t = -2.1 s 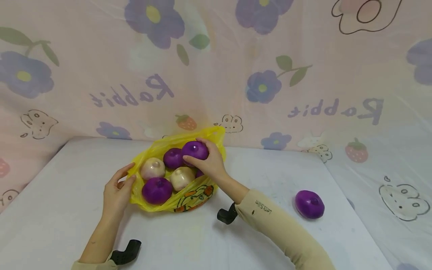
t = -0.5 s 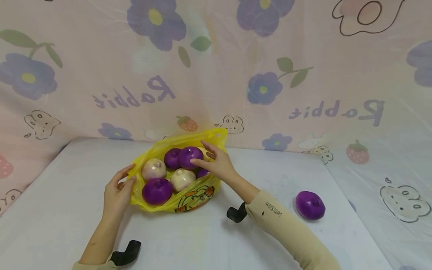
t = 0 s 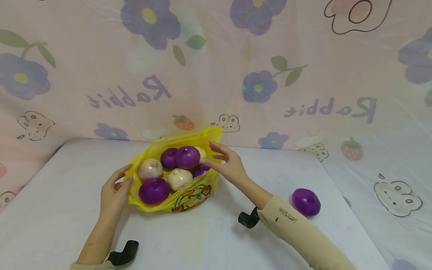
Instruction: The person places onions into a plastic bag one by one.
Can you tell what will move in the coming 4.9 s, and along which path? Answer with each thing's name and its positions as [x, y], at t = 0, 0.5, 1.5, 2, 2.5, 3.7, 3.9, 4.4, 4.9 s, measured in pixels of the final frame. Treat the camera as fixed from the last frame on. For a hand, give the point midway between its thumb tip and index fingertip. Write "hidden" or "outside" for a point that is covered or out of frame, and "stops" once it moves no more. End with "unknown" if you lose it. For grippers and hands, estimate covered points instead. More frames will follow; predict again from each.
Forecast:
right hand: [207, 152] [223, 156] [244, 158] [254, 162] [268, 167] [301, 185] [302, 188] [302, 194] [300, 192]

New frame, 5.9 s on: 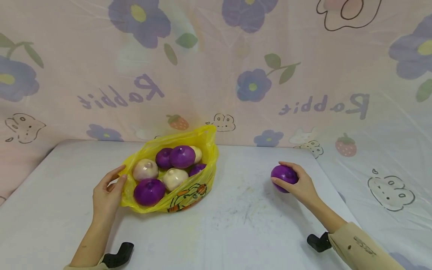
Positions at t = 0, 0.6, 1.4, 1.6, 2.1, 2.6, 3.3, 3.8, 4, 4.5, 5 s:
purple onion: [284, 178] [270, 174] [251, 169] [248, 167] [238, 165] [225, 162] [203, 161] [192, 161] [186, 161] [169, 162] [159, 164]
right hand: [280, 172] [265, 168] [245, 163] [241, 161] [232, 159] [219, 156] [196, 155] [185, 156] [179, 156] [161, 157] [149, 160]

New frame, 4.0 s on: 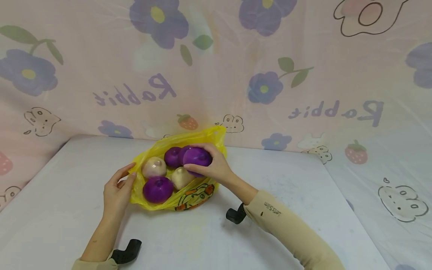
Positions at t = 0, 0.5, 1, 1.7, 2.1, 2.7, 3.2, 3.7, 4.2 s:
purple onion: [196, 160] [180, 161] [169, 162] [163, 165] stops
left hand: [134, 169] [134, 169] [135, 168] [133, 168] [134, 168] [138, 168] [139, 167] [152, 162] [163, 161]
right hand: [189, 156] [171, 155] [160, 158] [156, 161] [156, 159] [167, 154] [180, 154] [200, 156] [213, 158]

